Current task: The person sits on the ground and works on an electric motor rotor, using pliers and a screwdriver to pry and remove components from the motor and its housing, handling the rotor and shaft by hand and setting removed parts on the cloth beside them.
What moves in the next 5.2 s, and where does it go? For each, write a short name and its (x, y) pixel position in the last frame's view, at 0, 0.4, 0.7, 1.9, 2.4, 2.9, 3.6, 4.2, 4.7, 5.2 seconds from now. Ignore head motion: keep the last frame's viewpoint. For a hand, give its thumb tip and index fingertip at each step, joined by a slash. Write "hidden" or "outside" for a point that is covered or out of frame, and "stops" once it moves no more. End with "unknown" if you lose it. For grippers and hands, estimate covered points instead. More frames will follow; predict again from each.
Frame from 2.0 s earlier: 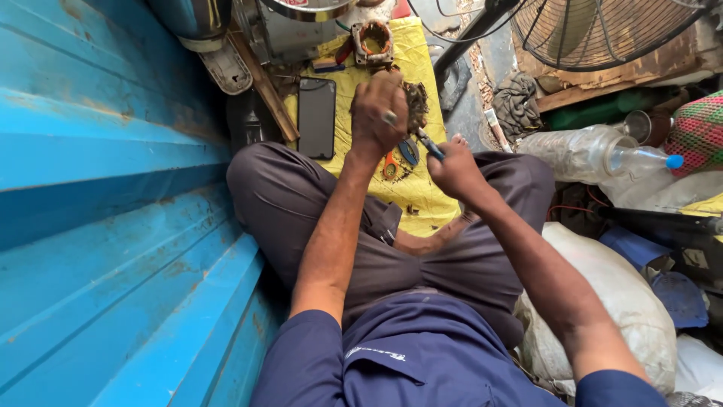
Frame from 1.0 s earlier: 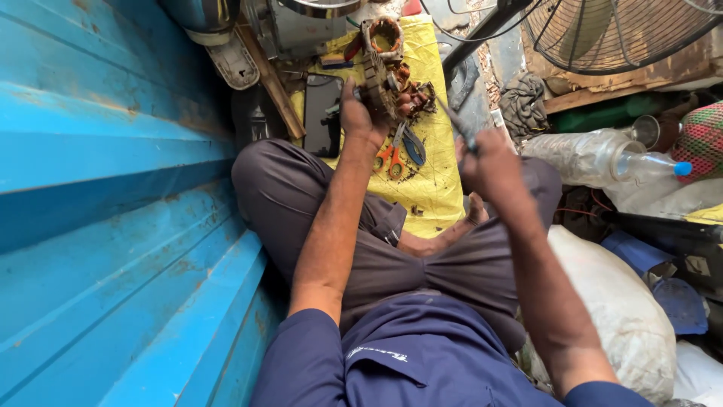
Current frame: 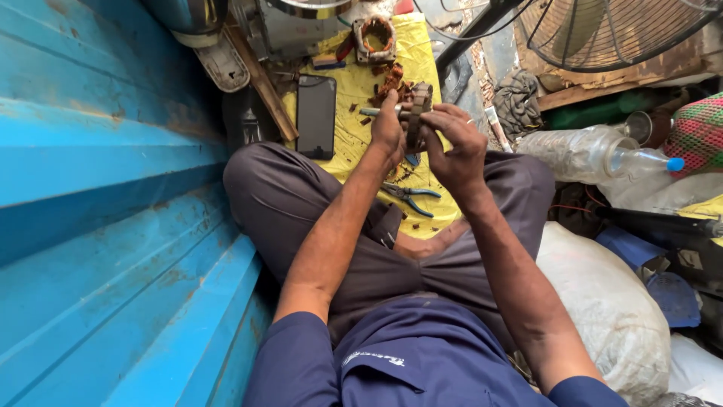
slotted motor rotor with shaft: (417, 115) (427, 111) (433, 120) (432, 120) (438, 132) (441, 134) (429, 152) (424, 158) (428, 146) (408, 117)
left hand: (392, 91)/(421, 103) (395, 84)/(423, 99) (403, 83)/(422, 95) (402, 87)/(426, 110) (414, 93)/(437, 117) (416, 92)/(439, 115) (427, 102)/(438, 138) (435, 121)/(442, 141) (431, 113)/(448, 134) (400, 85)/(434, 91)
right hand: (424, 127)/(423, 114) (438, 122)/(439, 117) (450, 139)/(452, 134) (493, 130)/(495, 130) (454, 121)/(457, 111) (468, 123)/(473, 121) (439, 157)/(442, 134) (429, 156)/(441, 144) (501, 145)/(500, 132) (434, 189)/(426, 179)

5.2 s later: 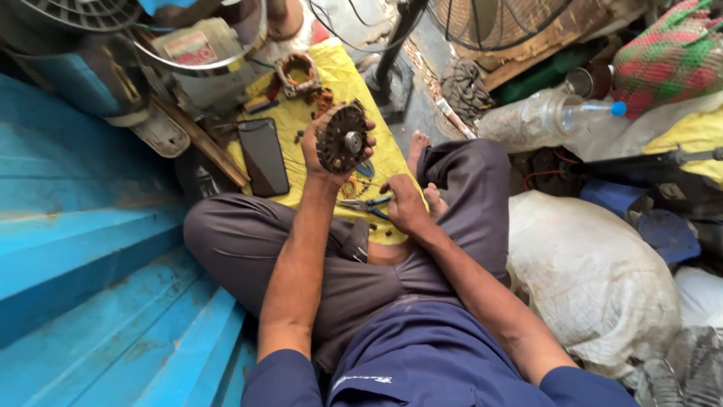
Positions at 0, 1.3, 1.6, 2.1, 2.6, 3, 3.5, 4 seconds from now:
slotted motor rotor with shaft: (342, 139) (369, 139) (369, 143) (378, 148) (383, 152) (388, 161) (347, 132) (363, 137)
left hand: (325, 113)/(357, 109) (338, 118)/(356, 116) (336, 125)/(367, 127) (347, 129)/(375, 134) (362, 133)/(387, 141) (373, 139)/(394, 147) (318, 120)/(358, 123) (344, 117)/(341, 110)
right hand: (395, 195)/(383, 188) (382, 154)/(381, 138) (375, 163)/(371, 150) (394, 155)/(391, 154) (386, 162)/(382, 153) (390, 165)/(389, 164) (470, 139)/(482, 112) (377, 141)/(376, 121)

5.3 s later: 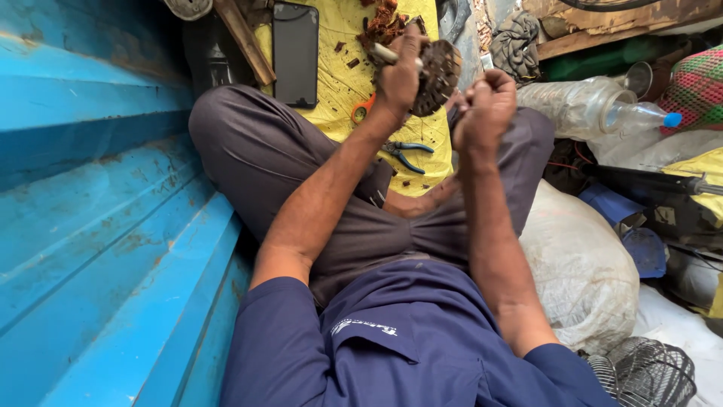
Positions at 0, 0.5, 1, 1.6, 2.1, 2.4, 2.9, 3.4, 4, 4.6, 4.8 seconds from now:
slotted motor rotor with shaft: (433, 77) (430, 67) (437, 80) (440, 75) (451, 82) (458, 86) (463, 85) (462, 84) (434, 78) (433, 73) (443, 82)
left hand: (409, 32)/(429, 49) (399, 25)/(428, 39) (442, 41)/(431, 38) (441, 36)/(440, 35) (445, 35)/(451, 46) (469, 56)/(457, 38) (479, 71)/(462, 36) (478, 70)/(456, 38) (400, 34)/(433, 48) (433, 42)/(425, 27) (450, 53)/(437, 31)
right hand: (478, 80)/(488, 73) (540, 83)/(556, 68) (443, 93)/(452, 80) (539, 77)/(565, 58) (483, 81)/(478, 73) (472, 90)/(478, 77) (471, 91)/(483, 79) (469, 92)/(477, 88) (452, 92)/(452, 79) (469, 81)/(462, 68) (455, 81)/(459, 63)

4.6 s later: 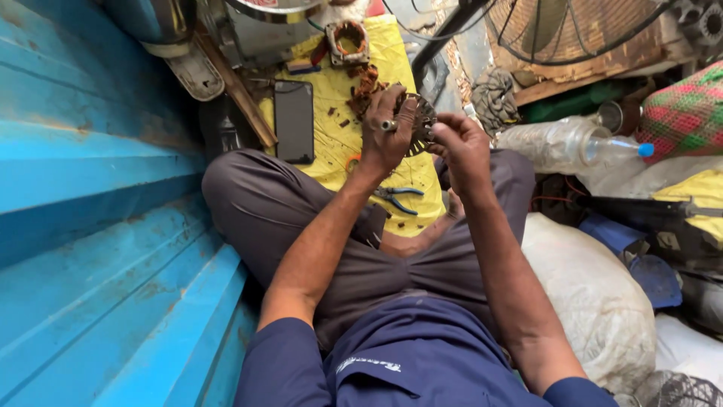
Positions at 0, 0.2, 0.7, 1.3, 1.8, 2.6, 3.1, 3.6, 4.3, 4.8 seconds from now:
slotted motor rotor with shaft: (415, 123) (425, 130) (409, 136) (415, 126) (439, 142) (432, 138) (425, 139) (426, 130) (421, 124) (421, 138)
left hand: (410, 99)/(402, 88) (425, 107)/(412, 90) (399, 116)/(393, 97) (397, 87)/(413, 92) (445, 116)/(427, 112) (442, 115)/(426, 99) (405, 106)/(413, 115) (402, 96)/(416, 106) (429, 108)/(407, 84) (398, 89)/(438, 133)
right hand: (446, 127)/(440, 117) (435, 127)/(437, 113) (442, 132)/(440, 129) (494, 134)/(496, 131) (453, 146)/(455, 127) (444, 144)/(465, 127) (451, 144)/(452, 133) (448, 127)/(453, 115) (439, 131)/(442, 127) (428, 141)/(448, 96)

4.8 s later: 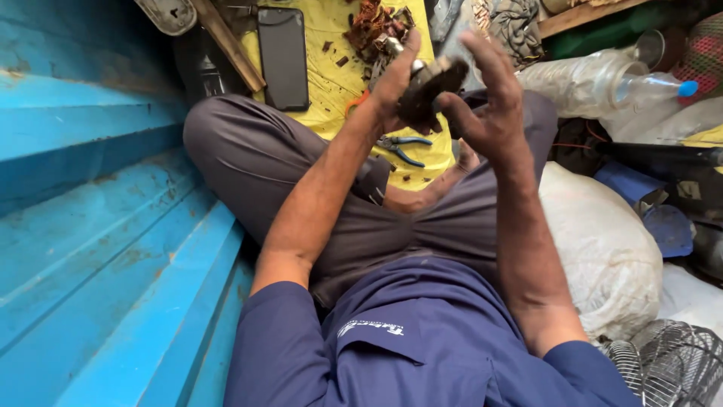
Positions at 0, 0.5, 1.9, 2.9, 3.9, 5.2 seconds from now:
slotted motor rotor with shaft: (432, 90) (459, 97) (504, 107) (560, 114) (533, 128) (503, 105)
blue-handled needle-nose pliers: (399, 146) (399, 146) (381, 131) (438, 128) (513, 75) (576, 129)
left hand: (406, 29)/(451, 84) (457, 70)/(458, 58) (376, 115)/(374, 115) (455, 152)/(503, 122) (488, 87)/(565, 54) (517, 132)/(621, 125)
right hand: (439, 94)/(467, 37) (490, 75)/(491, 64) (522, 98)/(501, 74) (588, 98)/(564, 67) (560, 103)/(540, 84) (537, 77)/(517, 70)

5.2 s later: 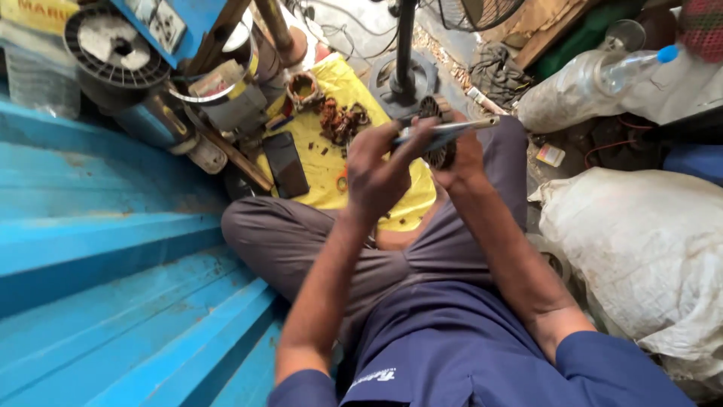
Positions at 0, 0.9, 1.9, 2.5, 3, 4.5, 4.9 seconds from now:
slotted motor rotor with shaft: (437, 136) (442, 138) (453, 117) (445, 132) (399, 192) (398, 149) (375, 147)
blue-handled needle-nose pliers: (435, 131) (336, 135) (394, 148) (344, 133) (325, 141) (310, 137) (310, 137)
left hand: (391, 149)/(408, 120) (364, 137)/(352, 107) (383, 164)/(385, 145) (359, 145)/(356, 141) (345, 155)/(313, 139) (367, 142)/(372, 137) (362, 136)/(377, 134)
right hand: (451, 108)/(432, 110) (461, 109)/(413, 117) (462, 98)/(421, 100) (465, 113)/(421, 118) (394, 174)/(384, 185) (423, 151)/(420, 154) (380, 155)/(383, 147)

